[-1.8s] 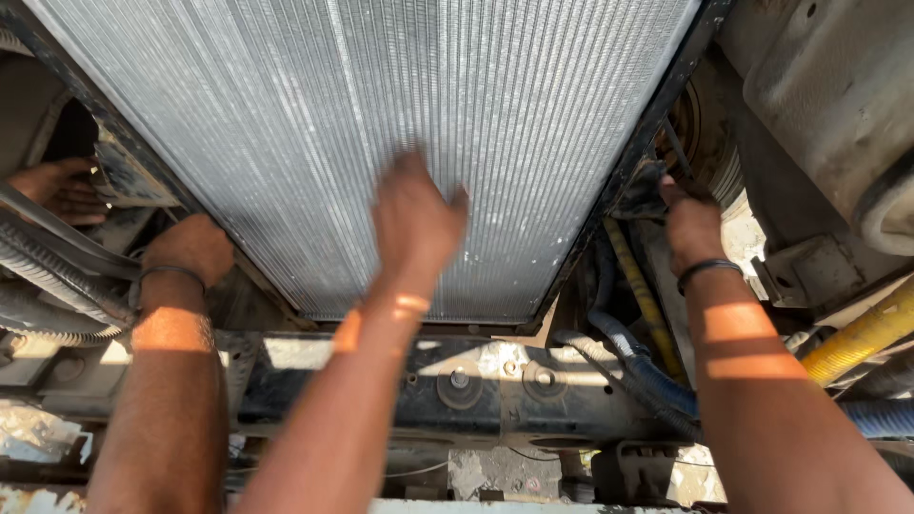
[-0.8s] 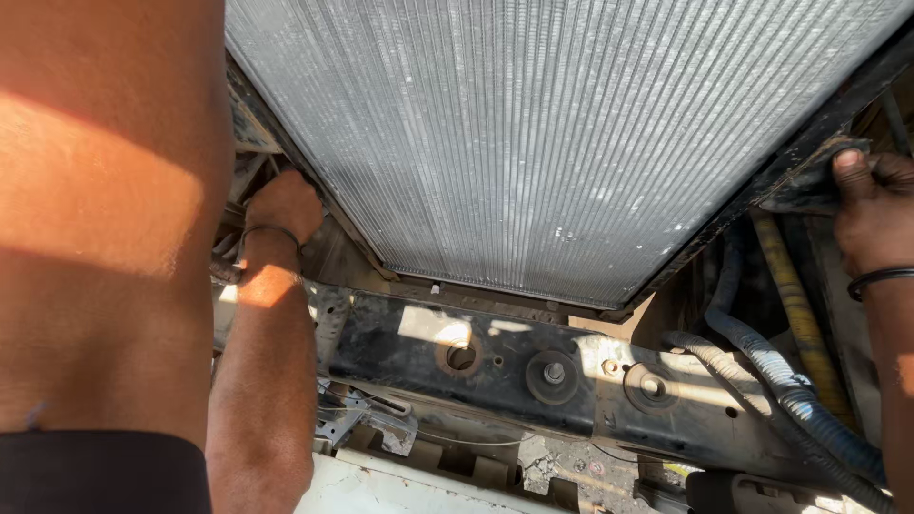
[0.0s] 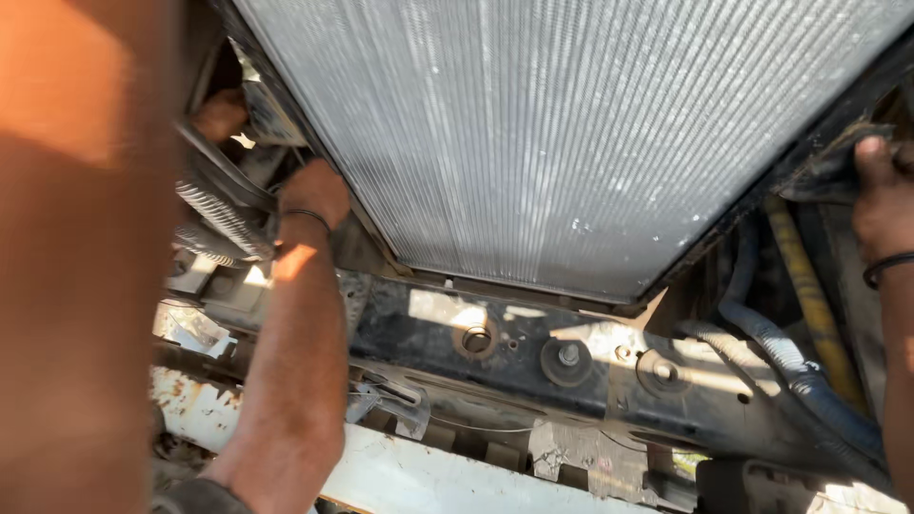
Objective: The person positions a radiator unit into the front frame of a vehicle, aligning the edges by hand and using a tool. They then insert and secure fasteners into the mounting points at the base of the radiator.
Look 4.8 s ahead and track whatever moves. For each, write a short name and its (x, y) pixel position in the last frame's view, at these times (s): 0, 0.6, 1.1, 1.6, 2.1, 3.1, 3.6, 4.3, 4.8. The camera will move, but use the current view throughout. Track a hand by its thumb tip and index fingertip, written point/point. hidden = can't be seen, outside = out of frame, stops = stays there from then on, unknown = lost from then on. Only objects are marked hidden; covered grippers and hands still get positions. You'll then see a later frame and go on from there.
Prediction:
left hand: (339, 186)/(335, 189) (350, 205)/(345, 208) (338, 205)/(334, 210) (333, 204)/(327, 211) (331, 205)/(323, 212) (340, 210)/(336, 205) (352, 204)/(341, 201) (384, 220)/(377, 227) (366, 362)/(352, 352)
right hand: (864, 139)/(874, 144) (885, 143)/(867, 147) (876, 162)/(870, 175) (886, 145)/(894, 148) (879, 132)/(875, 135) (859, 143)/(857, 162) (860, 144)/(851, 166) (851, 146)/(848, 176) (853, 146)/(847, 166)

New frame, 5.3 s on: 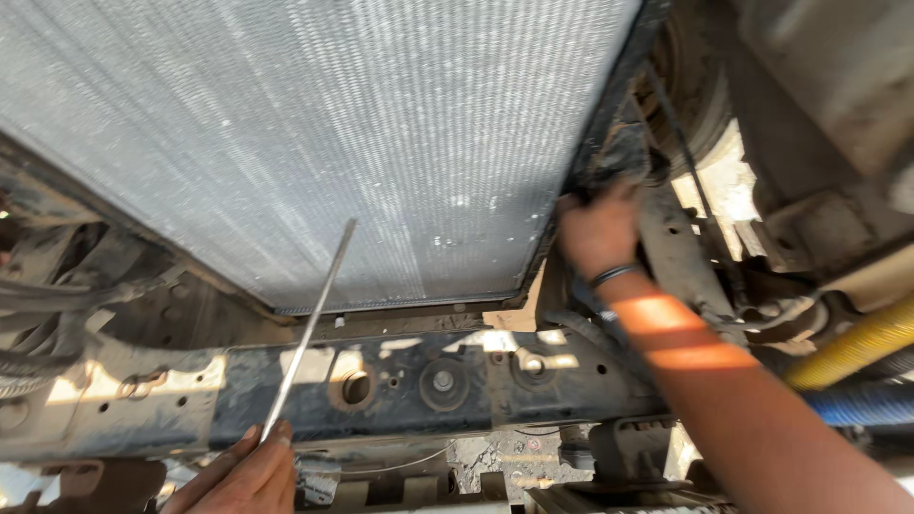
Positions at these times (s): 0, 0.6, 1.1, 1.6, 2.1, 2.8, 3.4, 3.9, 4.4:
silver finned radiator with black frame: (350, 143) (313, 166) (329, 103) stops
long green-handled screwdriver: (291, 374) (291, 374) (291, 374) (441, 339) (578, 281) (589, 230) (600, 210) stops
mounting bolt with small round washer: (533, 366) (533, 366) (524, 376) (608, 317) (628, 303) (640, 304) (641, 300) (638, 303) (644, 290)
left hand: (242, 430)/(279, 426) (295, 488)/(295, 454) (301, 510)/(293, 487) (451, 383)/(416, 391) (583, 315)/(576, 313) (601, 244)/(596, 235) (607, 224)/(604, 219) (619, 213)/(617, 211) (611, 216)/(613, 216)
right hand: (559, 198)/(619, 171) (448, 369)/(444, 332) (535, 429)/(522, 376) (608, 366)/(616, 311) (642, 332)/(647, 295) (663, 334)/(664, 303) (669, 338)/(675, 302) (666, 337)/(672, 301) (667, 322)/(671, 290)

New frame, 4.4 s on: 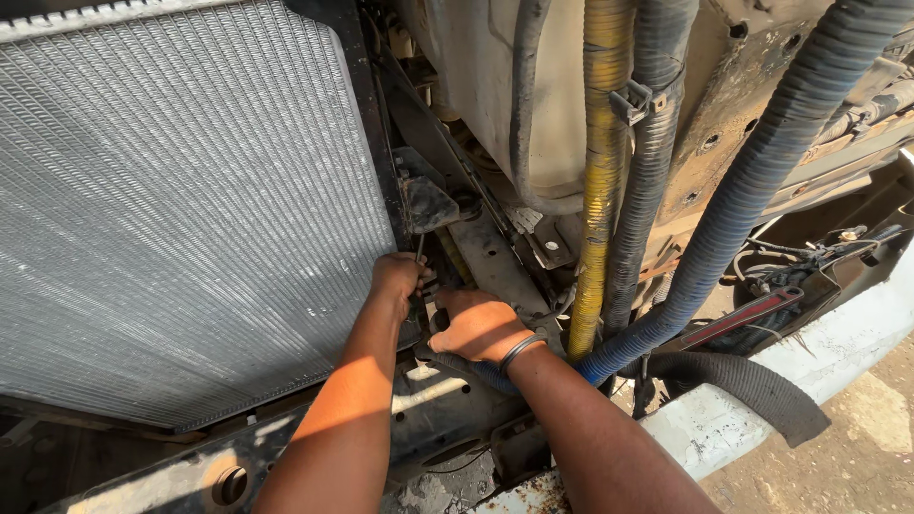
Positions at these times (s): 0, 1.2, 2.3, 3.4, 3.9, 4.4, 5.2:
long green-handled screwdriver: (417, 263) (411, 264) (409, 275) (402, 263) stops
mounting bolt with small round washer: (441, 318) (439, 307) (456, 284) (454, 289) (466, 276) (468, 247) (463, 229)
left hand: (421, 264)/(425, 263) (415, 265)/(416, 271) (416, 290)/(413, 289) (419, 261)/(418, 266) (401, 258)/(409, 260) (401, 260)/(405, 268) (404, 261)/(404, 268)
right hand: (437, 341)/(445, 314) (436, 326)/(443, 292) (446, 303)/(467, 265) (448, 307)/(461, 277) (456, 295)/(481, 262) (453, 266)/(477, 250) (457, 235)/(466, 230)

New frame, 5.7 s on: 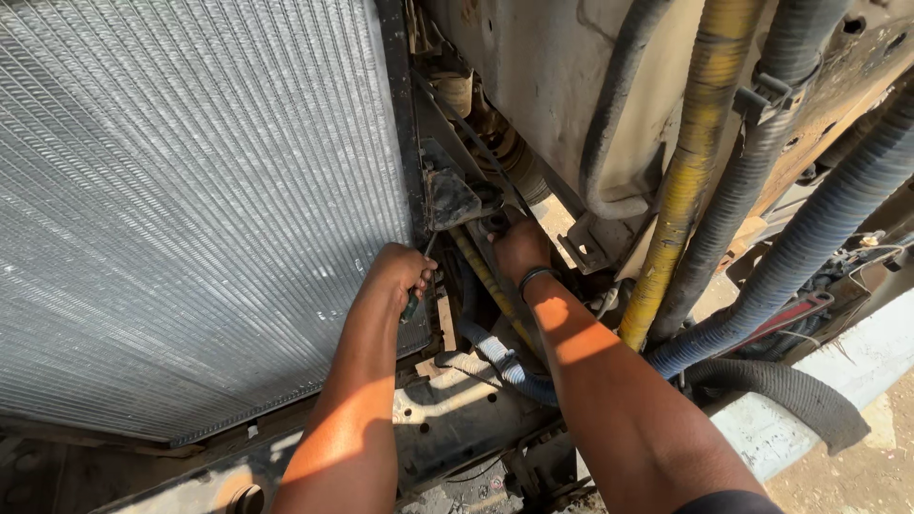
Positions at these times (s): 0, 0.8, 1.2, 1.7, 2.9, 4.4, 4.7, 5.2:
mounting bolt with small round washer: (496, 224) (494, 209) (493, 213) (497, 207) (499, 208) (488, 199) stops
right hand: (492, 235)/(500, 218) (480, 223)/(506, 208) (484, 223)/(497, 215) (486, 218)/(504, 209) (485, 219)/(500, 212) (491, 224)/(490, 195) (492, 223)/(492, 195) (496, 215)/(502, 207)

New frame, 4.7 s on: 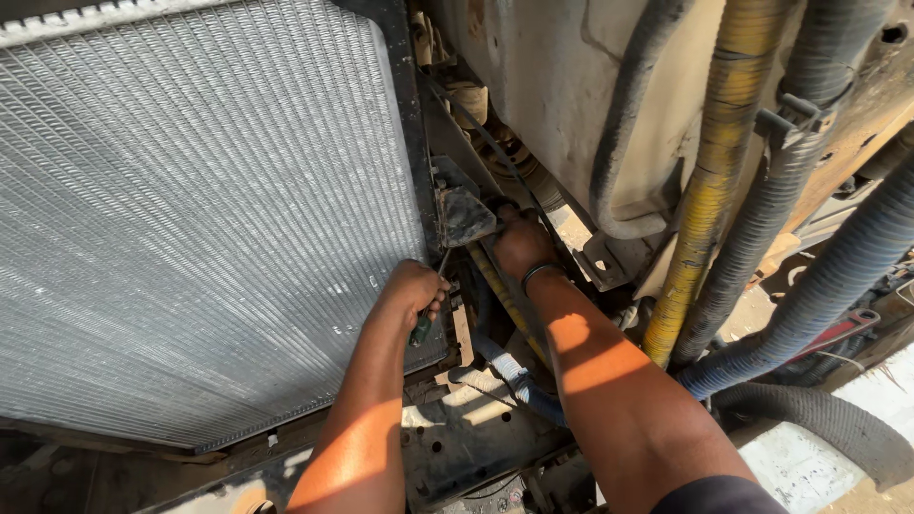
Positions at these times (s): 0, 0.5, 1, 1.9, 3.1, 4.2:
long green-handled screwdriver: (436, 283) (434, 286) (432, 291) (289, 418) (269, 504) (281, 475)
left hand: (439, 279)/(443, 289) (434, 286)/(437, 294) (436, 292)/(433, 304) (267, 448)/(262, 445) outside (463, 220)/(459, 185)
right hand: (504, 239)/(503, 212) (508, 231)/(514, 223) (514, 237)/(512, 224) (510, 255)/(518, 249) (509, 257)/(517, 235) (502, 241)/(507, 241)

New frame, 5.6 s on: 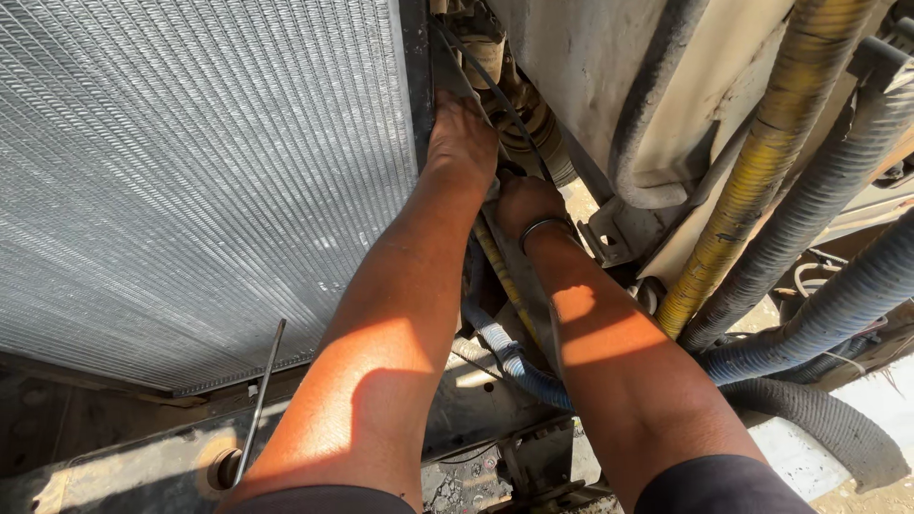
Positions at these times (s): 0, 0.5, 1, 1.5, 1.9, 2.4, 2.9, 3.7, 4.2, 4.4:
mounting bolt with large round washer: (316, 445) (316, 445) (316, 445) (316, 445) (316, 445) (316, 445) (316, 445) (319, 445) (341, 414) (374, 377)
left hand: (463, 182)/(464, 131) (462, 186)/(459, 135) (464, 182)/(461, 134) (467, 186)/(462, 136) (468, 184)/(466, 130) (466, 179)/(464, 129) (409, 331)/(398, 305) (297, 444)/(286, 437) (325, 416)/(304, 415) (355, 367)/(331, 376)
right hand: (510, 194)/(506, 181) (511, 196)/(509, 181) (506, 197)/(509, 186) (504, 197)/(508, 182) (495, 198)/(504, 185) (492, 197)/(506, 191) (505, 191)/(512, 178) (514, 204)/(516, 191) (516, 196)/(523, 193) (512, 195)/(527, 198)

